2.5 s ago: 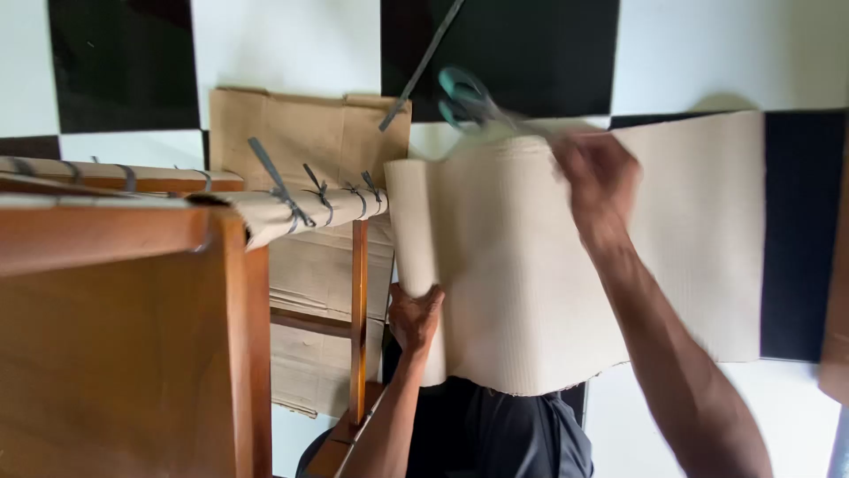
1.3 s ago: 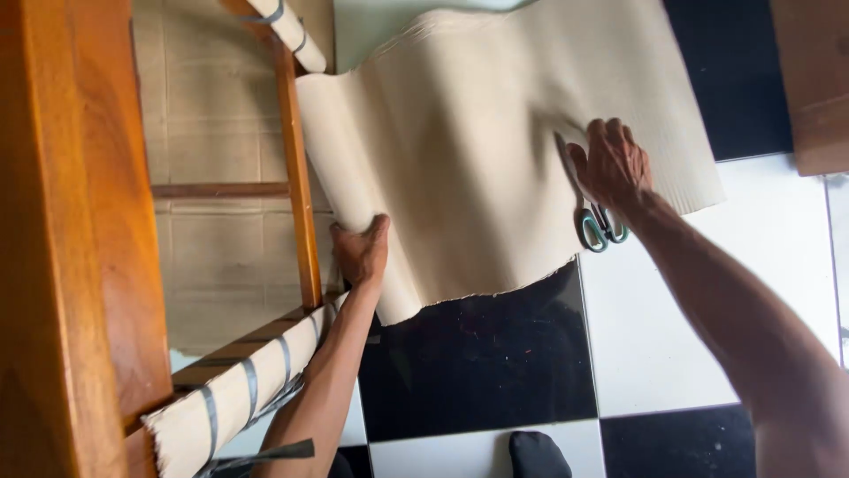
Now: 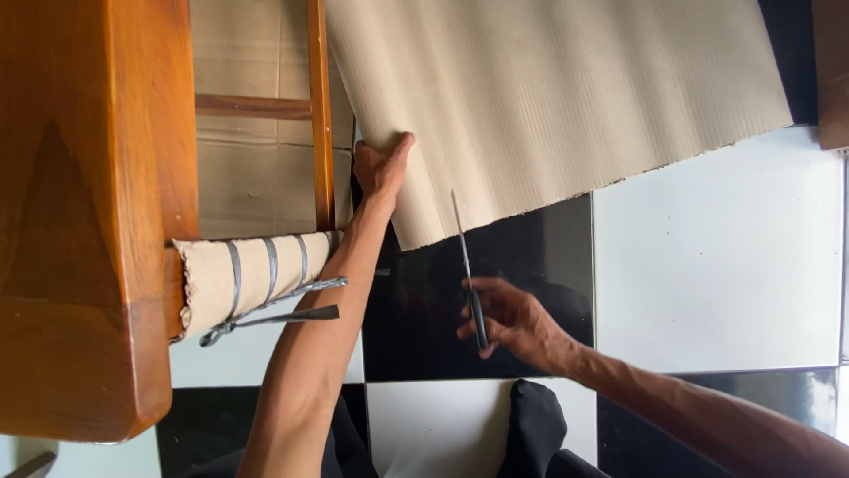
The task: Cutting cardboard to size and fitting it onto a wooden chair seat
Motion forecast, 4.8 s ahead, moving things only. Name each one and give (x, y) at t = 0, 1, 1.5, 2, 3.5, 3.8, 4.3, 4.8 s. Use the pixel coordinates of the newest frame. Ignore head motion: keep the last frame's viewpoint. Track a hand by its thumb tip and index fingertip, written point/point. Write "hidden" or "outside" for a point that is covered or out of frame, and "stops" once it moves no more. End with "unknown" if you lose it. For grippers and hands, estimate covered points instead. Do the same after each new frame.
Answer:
scissors with green and black handles: (471, 285) (462, 275) (463, 272) (463, 269) (458, 250) (457, 245) (453, 237) (452, 222)
right hand: (472, 321)/(466, 278) (454, 300)/(452, 276) (455, 290)/(453, 272) (456, 285)/(453, 274) (450, 264)/(449, 255) (449, 258)/(455, 254) (443, 248)/(454, 253) (439, 236)/(447, 261)

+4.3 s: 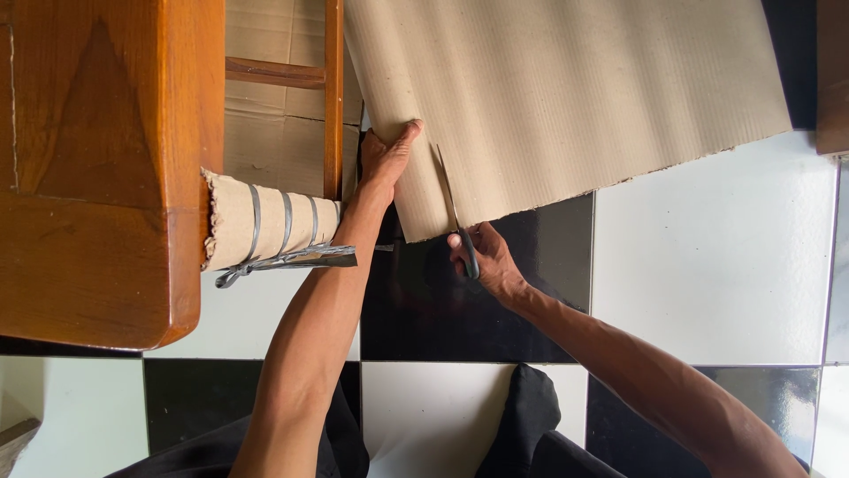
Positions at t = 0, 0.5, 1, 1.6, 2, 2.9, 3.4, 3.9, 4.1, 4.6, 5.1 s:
scissors with green and black handles: (459, 226) (458, 211) (487, 255) (480, 238) (462, 202) (452, 190) (451, 188) (448, 185) (448, 179) (447, 172) (446, 161)
large corrugated cardboard sheet: (568, 93) (572, 94) (571, 88) (566, 87) (564, 87) (564, 91) (566, 93) (567, 97) (569, 98) (581, 100) (588, 97)
left hand: (429, 120)/(401, 129) (429, 124)/(405, 134) (426, 124)/(398, 130) (423, 123)/(399, 132) (423, 123)/(401, 132) (416, 122)/(404, 139) (414, 132)/(403, 146) (422, 130)/(406, 143) (422, 133)/(408, 146) (428, 136)/(409, 146) (430, 139)/(413, 149)
right hand: (448, 236)/(459, 242) (445, 224)/(451, 250) (487, 264)/(487, 278) (482, 243)/(482, 258) (459, 211)/(463, 221) (444, 197)/(450, 204) (441, 197)/(450, 202) (437, 194)/(445, 198) (437, 186)/(445, 191) (432, 183)/(443, 187) (432, 173)/(443, 177)

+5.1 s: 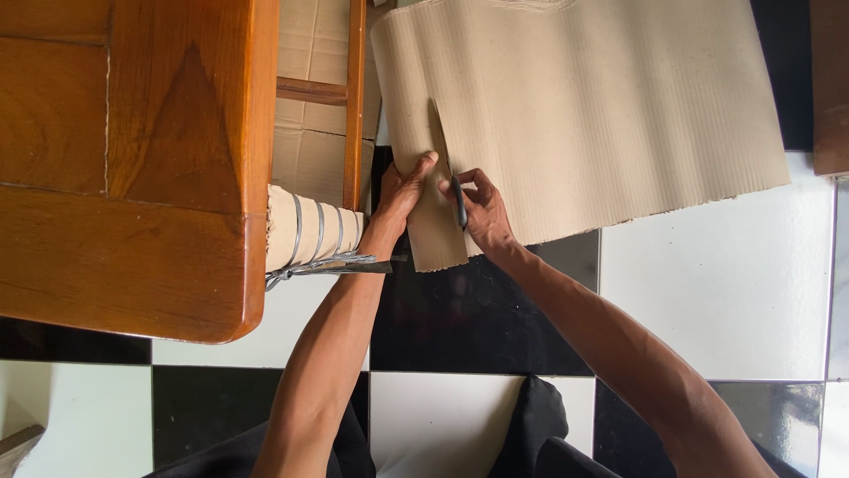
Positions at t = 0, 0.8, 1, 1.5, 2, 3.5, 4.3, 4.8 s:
scissors with green and black handles: (451, 173) (452, 156) (451, 155) (452, 145) (453, 136) (466, 117) (467, 112) (469, 104)
large corrugated cardboard sheet: (589, 113) (598, 118) (599, 119) (599, 120) (609, 122) (632, 136) (637, 140) (641, 143)
left hand: (436, 152)/(418, 161) (443, 157)/(425, 164) (442, 155)/(424, 163) (443, 160)/(427, 166) (451, 163)/(431, 168) (464, 188)/(445, 187) (472, 196)/(453, 201) (474, 201)/(456, 203)
right hand: (438, 184)/(448, 188) (438, 163)/(449, 171) (436, 166)/(448, 171) (436, 155)/(449, 162) (436, 146)/(448, 152) (446, 125)/(461, 132) (448, 116)/(465, 125) (451, 112)/(466, 119)

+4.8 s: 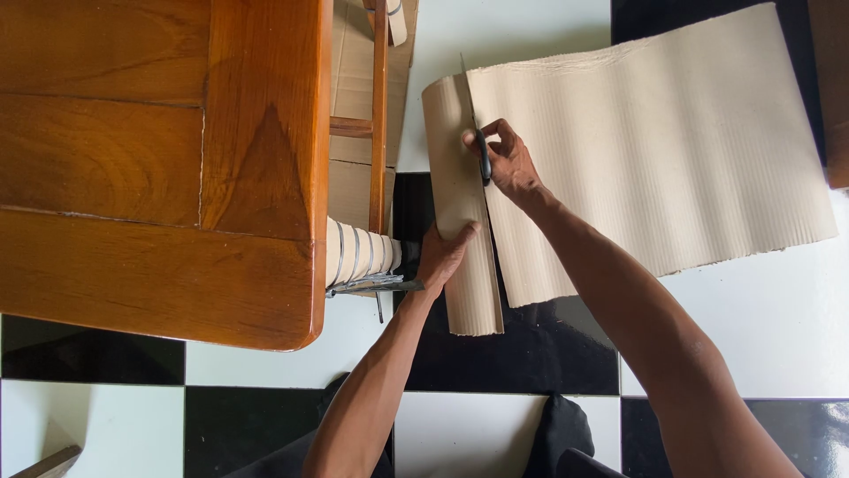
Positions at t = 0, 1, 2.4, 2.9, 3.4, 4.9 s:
scissors with green and black handles: (478, 129) (480, 116) (625, 315) stops
large corrugated cardboard sheet: (645, 163) (659, 164) (633, 160) (629, 140) (622, 140) (818, 23)
narrow curled cardboard strip: (460, 208) (465, 215) (431, 220) stops
left hand: (484, 220)/(466, 221) (488, 232)/(469, 230) (522, 249)/(476, 214) (531, 242)/(486, 218) (538, 232)/(484, 218) outside
right hand: (461, 136)/(475, 142) (464, 123)/(479, 128) (628, 340)/(621, 303) (698, 217)/(692, 226) (695, 210)/(731, 227) unknown

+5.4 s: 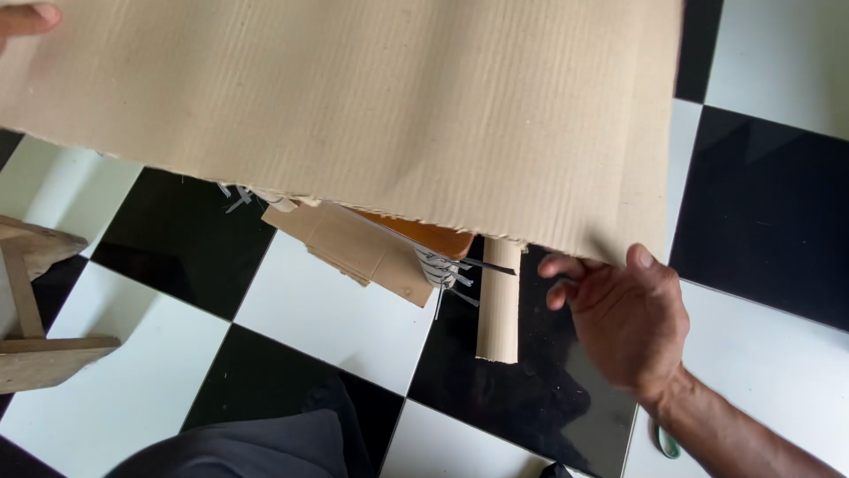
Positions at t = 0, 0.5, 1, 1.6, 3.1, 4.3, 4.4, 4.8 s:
large corrugated cardboard sheet: (358, 86) (352, 102) (393, 122) (408, 142) (443, 142) (441, 95) (446, 102) (410, 95)
right hand: (635, 253)/(613, 283) (615, 251)/(603, 229) (584, 194)/(635, 143) (595, 194)/(625, 171) (606, 26)/(656, 31) (660, 11)/(662, 43) (648, 19)/(647, 61) (613, 39)/(612, 71)

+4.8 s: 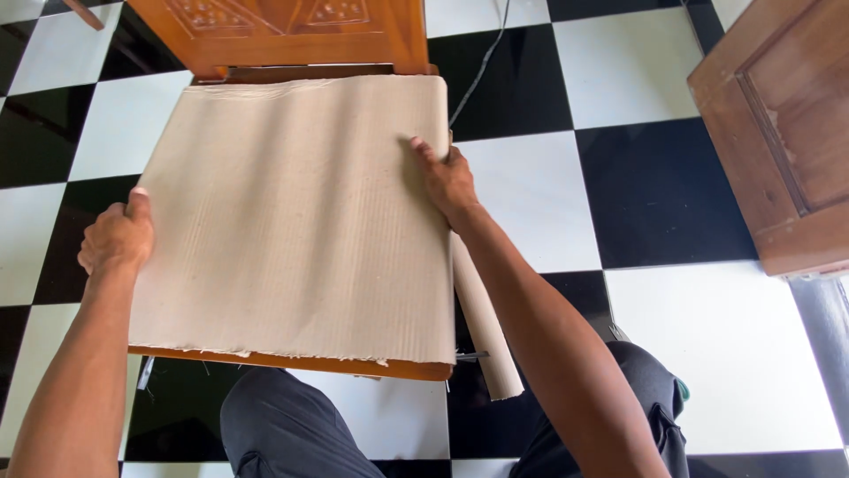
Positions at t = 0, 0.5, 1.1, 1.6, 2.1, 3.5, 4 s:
large corrugated cardboard sheet: (295, 212) (294, 218) (332, 210) (366, 205) (356, 203) (346, 205) (335, 204)
left hand: (135, 191)/(134, 222) (155, 199)/(139, 211) (170, 180)/(148, 207) (191, 182)/(195, 201) (196, 177)/(199, 191) (193, 171)/(195, 185) (185, 174)/(192, 191)
right hand: (417, 140)/(437, 154) (407, 140)/(432, 158) (467, 138)/(465, 155) (515, 132)/(536, 145) (493, 168)/(534, 174) (488, 163)/(520, 174) (472, 164)/(497, 183)

